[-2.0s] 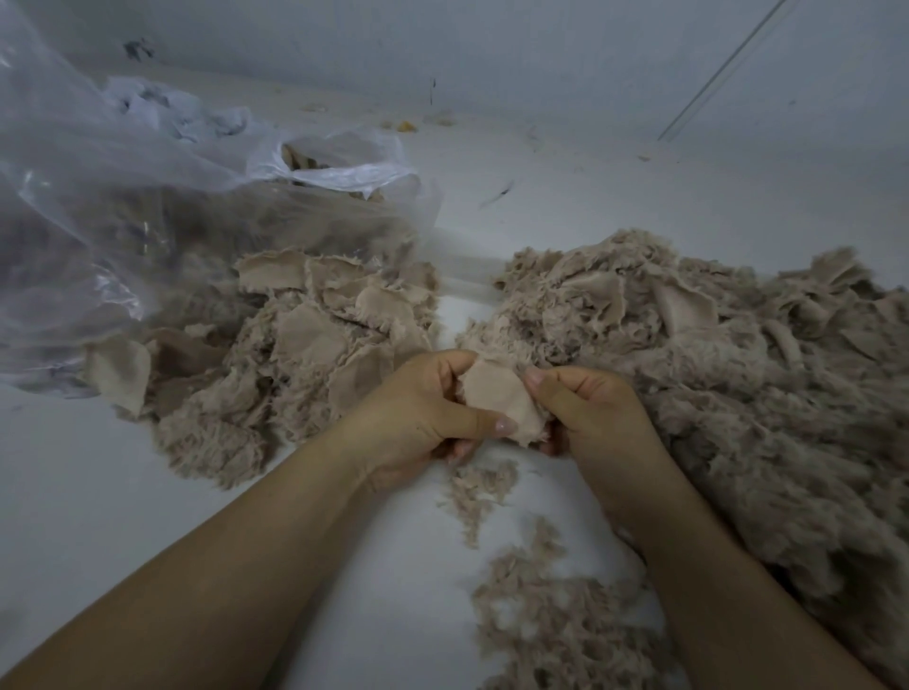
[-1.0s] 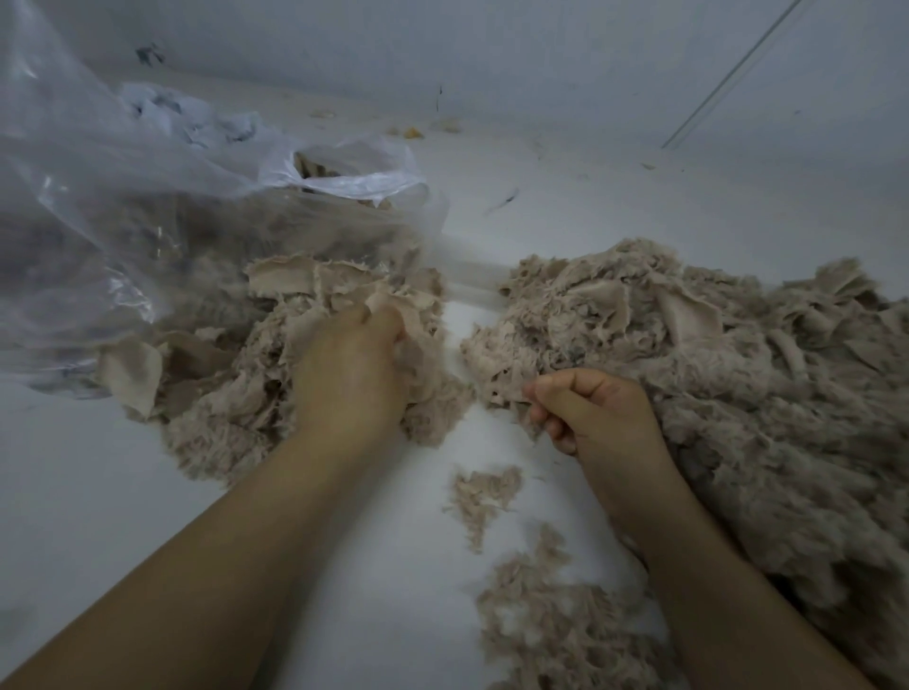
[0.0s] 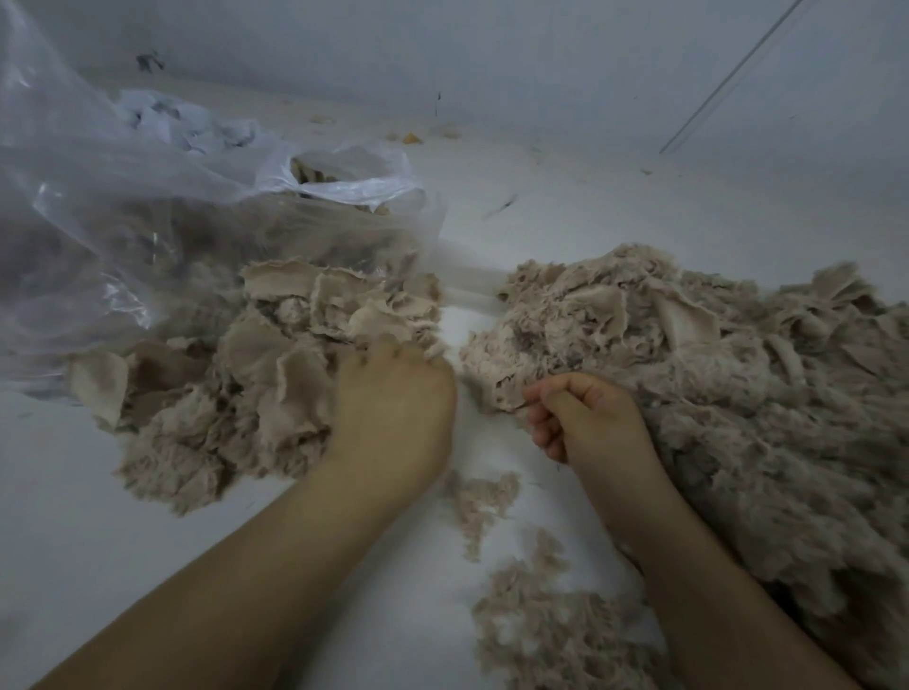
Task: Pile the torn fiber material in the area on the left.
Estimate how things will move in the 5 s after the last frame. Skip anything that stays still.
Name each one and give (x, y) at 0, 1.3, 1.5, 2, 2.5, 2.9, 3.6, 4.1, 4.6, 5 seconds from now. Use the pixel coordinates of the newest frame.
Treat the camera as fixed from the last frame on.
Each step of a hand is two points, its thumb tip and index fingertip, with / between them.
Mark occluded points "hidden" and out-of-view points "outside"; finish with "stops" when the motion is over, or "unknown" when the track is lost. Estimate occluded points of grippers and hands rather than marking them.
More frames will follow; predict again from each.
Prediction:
frayed beige fiber scrap: (494, 363) (504, 391) (507, 394) (513, 394) (513, 396) (503, 367) (507, 405) (502, 403) (497, 367) (494, 368)
left hand: (409, 404)/(418, 396) (477, 402)/(507, 376) (483, 399)/(504, 395) (481, 394)/(521, 372) (484, 378)/(507, 372) (452, 342)/(469, 349) (520, 369)/(518, 397) (498, 368)/(493, 407) (480, 334)/(486, 384) (490, 358)/(499, 385)
right hand: (544, 390)/(525, 398) (518, 391)/(514, 365) (520, 389)/(514, 362) (497, 403)/(506, 360) (507, 423)/(508, 427) (525, 406)/(524, 418) (529, 377)/(523, 394) (539, 384)/(522, 389) (498, 401)/(509, 424) (516, 388)/(503, 415)

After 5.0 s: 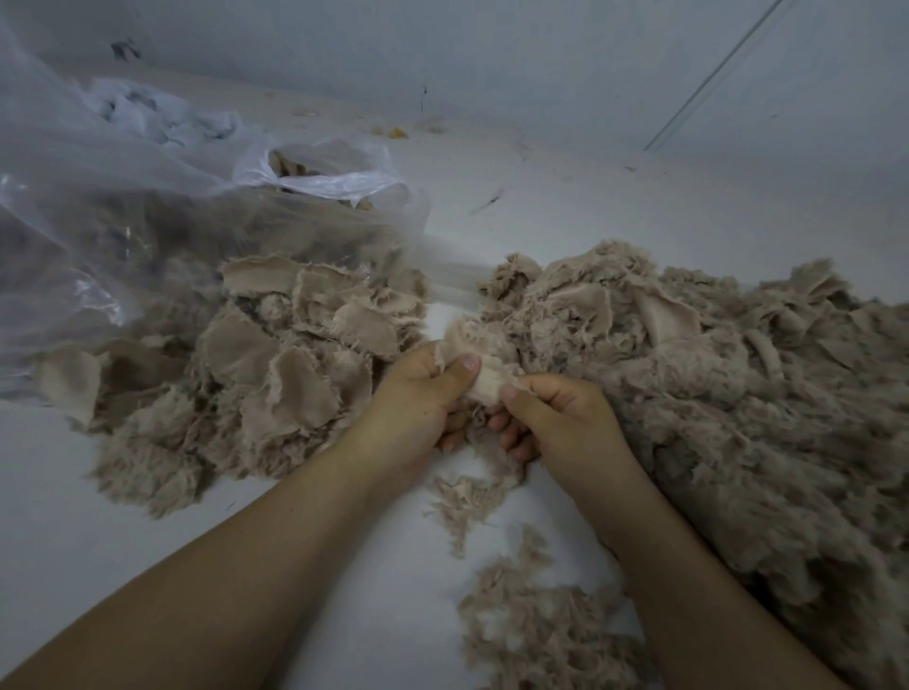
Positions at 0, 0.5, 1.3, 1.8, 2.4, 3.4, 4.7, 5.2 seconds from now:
frayed beige fiber scrap: (479, 364) (427, 337) hidden hidden hidden hidden hidden hidden
ragged beige fiber scrap: hidden (493, 369) (483, 419) (501, 424) (497, 400) (387, 407) (387, 407) hidden
oval beige fiber scrap: hidden hidden hidden hidden hidden (539, 373) (517, 368) (468, 412)
left hand: (475, 355)/(484, 381) (441, 347)/(442, 356) (467, 424)/(439, 452) (511, 426)/(457, 429) (502, 406)/(491, 407) (522, 395)/(535, 389) (488, 369)/(506, 386) (454, 393)/(447, 418)
right hand: (500, 384)/(488, 411) (489, 452)/(466, 453) (508, 395)/(509, 374) (516, 390)/(514, 394) (547, 382)/(539, 380) (545, 371)/(547, 378) (526, 398)/(535, 339) (540, 377)/(566, 329)

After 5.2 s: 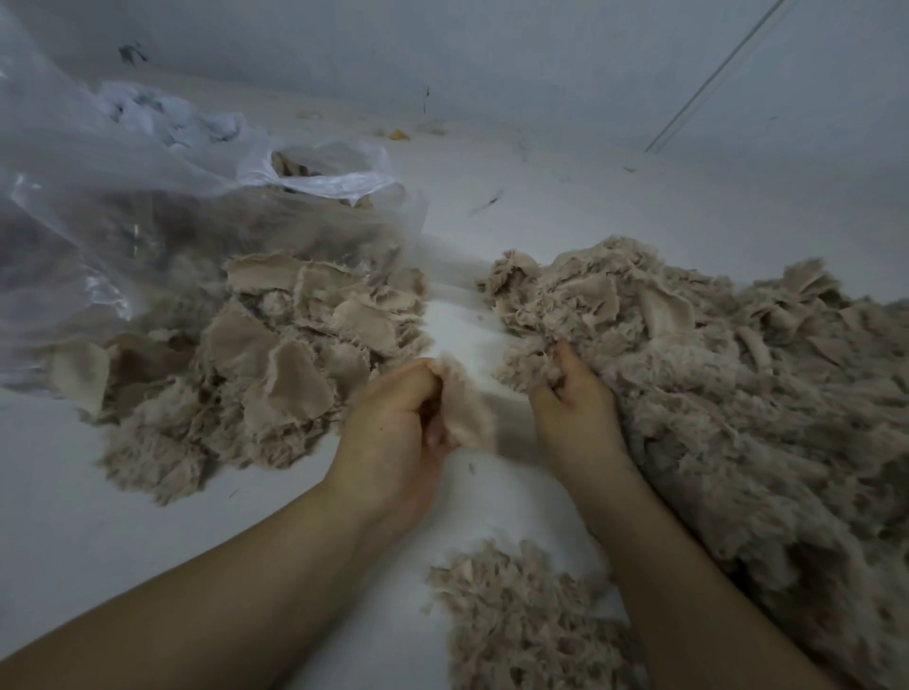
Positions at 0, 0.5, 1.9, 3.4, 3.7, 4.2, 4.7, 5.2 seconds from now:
oval beige fiber scrap: (463, 404) (489, 409) (503, 403) (485, 416) (484, 407) (433, 398) (387, 390) hidden
flat beige fiber scrap: hidden hidden hidden hidden hidden (501, 422) (510, 422) (477, 381)
left hand: (449, 386)/(442, 409) (469, 392)/(475, 405) (487, 546)/(496, 537) (492, 435)/(486, 430) (483, 416)/(481, 421) (402, 380)/(401, 367) (499, 426)/(494, 440) (435, 356)/(442, 376)
right hand: (535, 373)/(562, 327) (529, 360)/(536, 346) (514, 367)/(525, 420) (516, 359)/(504, 397) (506, 375)/(503, 409) (530, 373)/(507, 376) (527, 375)/(504, 370) (514, 385)/(509, 389)

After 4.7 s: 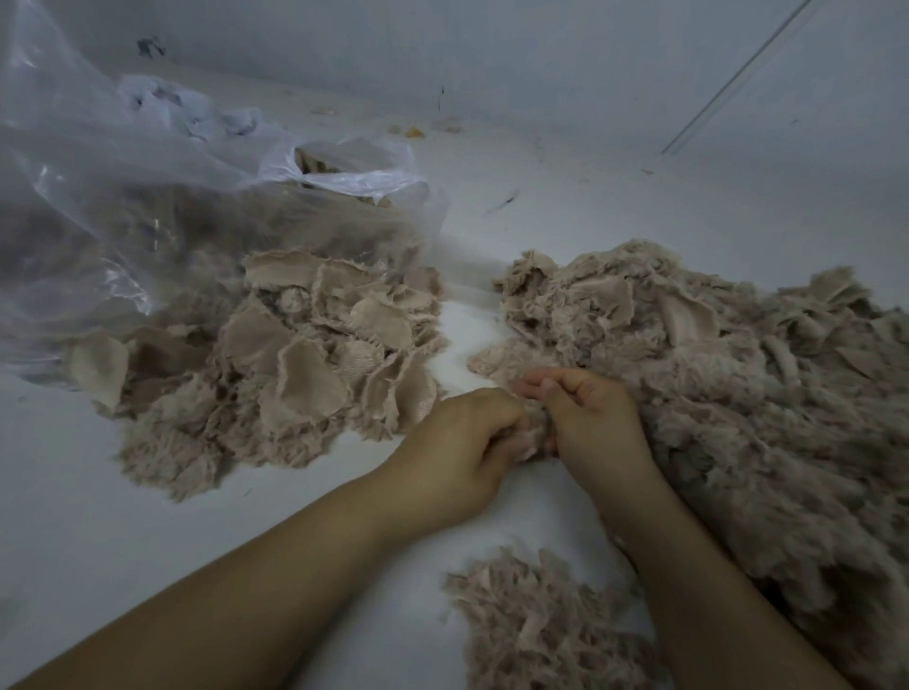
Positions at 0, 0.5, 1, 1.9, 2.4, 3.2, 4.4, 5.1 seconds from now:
flat beige fiber scrap: (528, 427) (496, 385) (502, 386) (489, 408) (492, 402) (484, 403) (498, 417) (505, 417)
left hand: (518, 431)/(513, 445) (454, 358)/(462, 379) (476, 372)/(498, 387) (468, 399)/(479, 402) (471, 414)/(485, 406) (478, 367)/(489, 400) (488, 375)/(492, 402) (489, 380)/(487, 409)
right hand: (546, 380)/(522, 374) (532, 389)/(528, 394) (508, 393)/(518, 398) (516, 388)/(515, 411) (523, 383)/(520, 408) (508, 402)/(507, 429) (511, 381)/(515, 425) (536, 376)/(525, 411)

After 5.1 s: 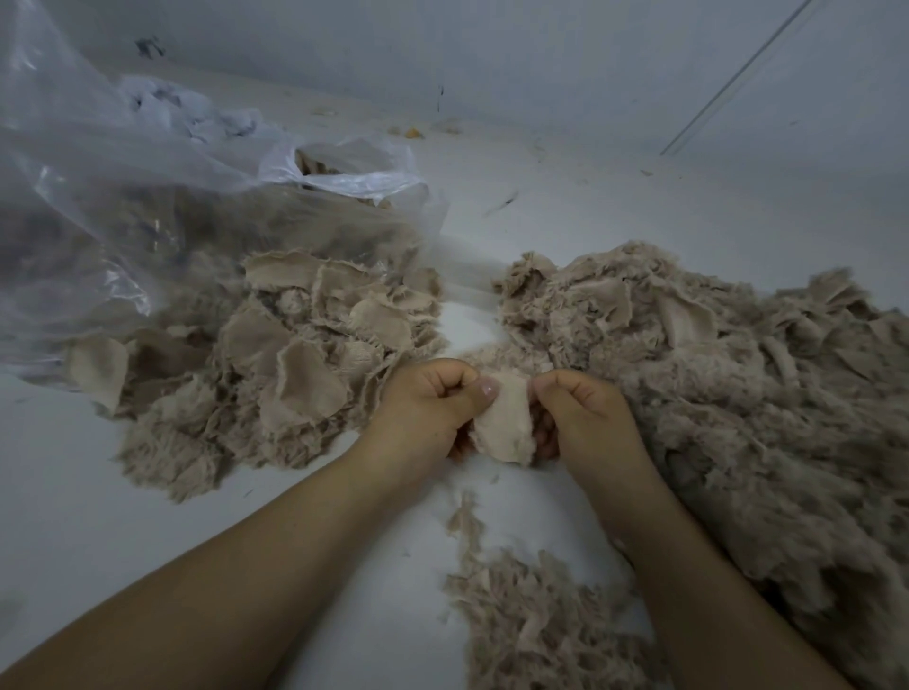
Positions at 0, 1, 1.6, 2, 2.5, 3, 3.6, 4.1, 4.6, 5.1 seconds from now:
flat beige fiber scrap: (504, 418) (501, 411) (419, 400) (370, 393) (370, 393) (370, 393) (370, 393) (370, 393) (370, 393) hidden
frayed beige fiber scrap: hidden hidden (505, 380) (509, 390) (492, 359) (520, 397) (509, 416) (497, 423) (495, 439) (472, 384)
left hand: (489, 380)/(486, 410) (501, 386)/(483, 383) (383, 362)/(371, 364) (498, 400)/(508, 400) (449, 345)/(452, 358) (513, 395)/(509, 401) (516, 384)/(482, 406) (498, 404)/(490, 412) (509, 407)/(498, 414) (463, 348)/(464, 373)
right hand: (536, 377)/(524, 412) (502, 410)/(499, 440) (557, 371)/(540, 364) (537, 377)/(519, 365) (533, 386)/(510, 361) (529, 369)/(513, 401) (526, 368)/(513, 392) (529, 381)/(522, 403) (532, 383)/(520, 411) (495, 411)/(494, 429)

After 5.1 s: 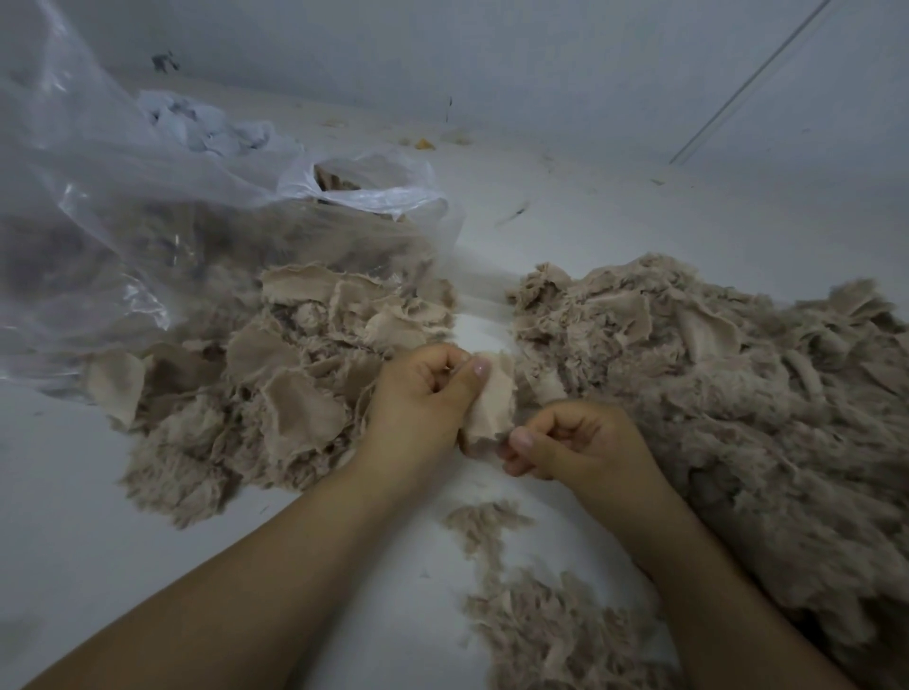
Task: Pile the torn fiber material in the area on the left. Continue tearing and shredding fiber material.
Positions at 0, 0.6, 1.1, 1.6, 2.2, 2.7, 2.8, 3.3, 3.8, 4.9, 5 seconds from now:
frayed beige fiber scrap: (490, 398) (509, 410) hidden hidden hidden hidden hidden hidden hidden hidden hidden
small beige fiber tuft: hidden hidden (513, 377) (513, 377) (513, 377) (520, 394) (530, 397) (529, 426) (514, 420) (493, 401) (506, 408)
heap of flat beige fiber pieces: (273, 387) (273, 387) (273, 387) (253, 382) (264, 383) stops
left hand: (480, 362)/(481, 388) (506, 378)/(499, 406) (488, 413)/(470, 418) (388, 369)/(382, 369) (416, 385)/(425, 374) (474, 389)/(488, 394) (488, 397)/(499, 403) (506, 408)/(511, 428) (514, 394)/(526, 401) (475, 364)/(481, 382) (492, 377)/(497, 397)
right hand: (515, 427)/(514, 445) (532, 403)/(525, 425) (558, 391)/(546, 406) (563, 391)/(551, 385) (545, 406)/(543, 449) (567, 403)/(549, 404) (566, 392)/(553, 396) (556, 398)/(538, 368) (561, 401)/(550, 392) (511, 430)/(513, 460) (512, 416)/(521, 427)

